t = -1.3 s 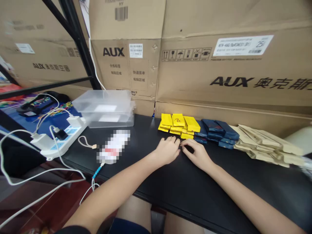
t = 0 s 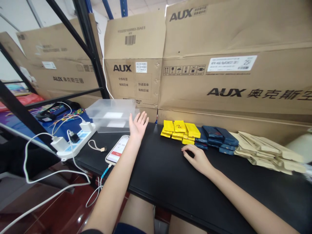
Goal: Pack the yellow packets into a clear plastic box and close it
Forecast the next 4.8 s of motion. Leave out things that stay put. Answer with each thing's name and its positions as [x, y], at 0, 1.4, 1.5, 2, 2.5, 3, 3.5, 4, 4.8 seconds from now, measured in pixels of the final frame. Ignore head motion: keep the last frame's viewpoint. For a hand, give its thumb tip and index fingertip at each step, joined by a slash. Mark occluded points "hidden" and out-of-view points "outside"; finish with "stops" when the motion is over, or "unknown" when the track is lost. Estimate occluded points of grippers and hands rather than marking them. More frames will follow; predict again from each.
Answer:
clear plastic box: [111, 110] [109, 110] [109, 111] [113, 111] [120, 112] [127, 112] [134, 109] [155, 103] [203, 120]
left hand: [133, 113]/[140, 112] [143, 122]/[130, 112] [143, 121]/[128, 113] [143, 119]/[131, 109] [138, 118]/[137, 117] [147, 117]/[148, 123] [155, 121]/[156, 124] [171, 133]/[171, 132] [189, 154]/[188, 156]
right hand: [185, 152]/[182, 152] [184, 152]/[182, 152] [185, 151]/[182, 152] [185, 152]/[182, 152] [185, 152]/[182, 152] [184, 152]/[182, 153] [184, 152]/[182, 153] [188, 146]/[188, 147] [204, 141]/[201, 133]

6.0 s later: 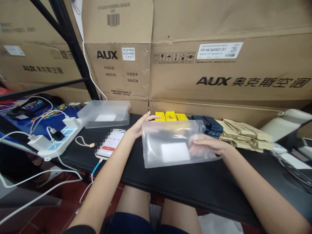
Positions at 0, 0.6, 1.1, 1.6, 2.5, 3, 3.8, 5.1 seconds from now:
clear plastic box: [178, 143] [181, 156] [177, 161] [175, 161] [175, 158] [175, 157] [175, 153] [176, 157]
left hand: [150, 111]/[161, 118] [157, 144]/[171, 134] [161, 142]/[166, 138] [162, 135]/[161, 134] [162, 136]/[162, 134] [162, 135]/[161, 134] [161, 133]/[160, 132] [162, 136]/[161, 134]
right hand: [192, 142]/[189, 145] [198, 138]/[188, 144] [205, 157]/[187, 149] [197, 158]/[199, 162] [207, 163]/[198, 158] [200, 156]/[195, 154] [193, 152]/[198, 151] [193, 144]/[186, 143]

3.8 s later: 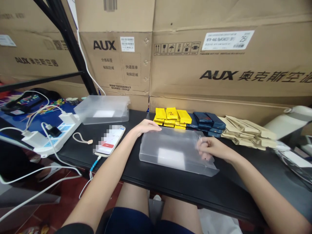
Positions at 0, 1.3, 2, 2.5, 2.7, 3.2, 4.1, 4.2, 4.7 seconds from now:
clear plastic box: [175, 151] [176, 154] [175, 154] [175, 155] [176, 159] [177, 155] [176, 151] stops
left hand: [162, 130]/[161, 129] [162, 133]/[162, 132] [163, 130]/[161, 129] [162, 132]/[162, 131] [163, 134]/[162, 132] [162, 133]/[163, 131] [162, 130]/[161, 129] [162, 130]/[161, 128] [149, 114]/[150, 115]
right hand: [194, 150]/[199, 149] [195, 142]/[188, 140] [211, 179]/[195, 171] [215, 175]/[189, 162] [205, 158]/[188, 146] [198, 141]/[190, 139] [207, 135]/[209, 136] [211, 135]/[214, 136] [212, 126]/[209, 128]

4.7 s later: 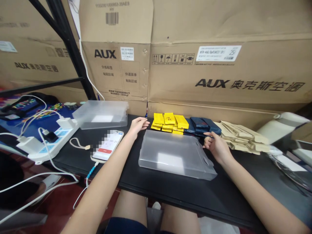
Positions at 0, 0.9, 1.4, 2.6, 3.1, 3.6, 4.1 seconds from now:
yellow packet: [158, 118] [158, 118] [158, 118] [158, 114] [173, 136] [176, 141] [179, 138]
left hand: [147, 119]/[148, 120] [155, 120]/[159, 121] [154, 118]/[156, 119] [151, 117]/[145, 118] [163, 130]/[159, 128] [167, 136]/[161, 130] [169, 135]/[168, 129]
right hand: [208, 131]/[205, 133] [205, 134]/[204, 134] [206, 134]/[204, 134] [206, 133]/[204, 134] [206, 132]/[204, 136] [188, 148]/[189, 142] [188, 146]/[191, 139]

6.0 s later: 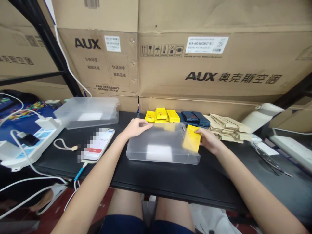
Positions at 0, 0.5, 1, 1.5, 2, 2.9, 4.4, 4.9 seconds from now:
clear plastic box: [163, 143] [163, 144] [162, 145] [162, 143] [161, 144] [161, 142] [164, 143] [169, 145]
yellow packet: [192, 138] [201, 137] [198, 139] [196, 136] [195, 135] [193, 133] [177, 133] [179, 133]
left hand: [152, 126]/[151, 128] [153, 127]/[151, 127] [152, 125]/[150, 128] [150, 123]/[149, 128] [150, 123]/[149, 128] [149, 122]/[148, 127] [149, 119]/[151, 126] [145, 117]/[150, 116]
right hand: [194, 133]/[190, 131] [198, 130]/[192, 129] [197, 133]/[191, 131] [196, 132]/[188, 130] [198, 134]/[192, 127] [189, 136]/[190, 129] [179, 139]/[177, 134] [181, 138]/[180, 135]

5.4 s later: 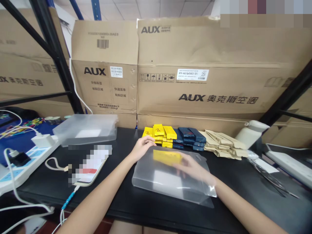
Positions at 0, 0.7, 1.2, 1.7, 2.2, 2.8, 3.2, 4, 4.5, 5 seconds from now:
clear plastic box: [172, 174] [175, 177] [174, 181] [173, 181] [169, 171] [166, 167] stops
yellow packet: [167, 157] [151, 163] [144, 173] [138, 172] [135, 166] stops
left hand: [154, 143]/[155, 142] [157, 145]/[157, 146] [158, 146]/[158, 147] [158, 146]/[158, 147] [157, 148]/[157, 147] [142, 138]/[146, 135] [143, 139]/[144, 137] [143, 139]/[145, 138] [142, 136]/[142, 135] [138, 130]/[136, 133]
right hand: [172, 165]/[168, 153] [160, 178]/[151, 165] [150, 192]/[146, 172] [150, 190]/[143, 182] [163, 168]/[155, 160] [201, 139]/[200, 142] [196, 143]/[193, 144] [196, 144]/[192, 145] [194, 145]/[190, 146] [193, 145]/[190, 146]

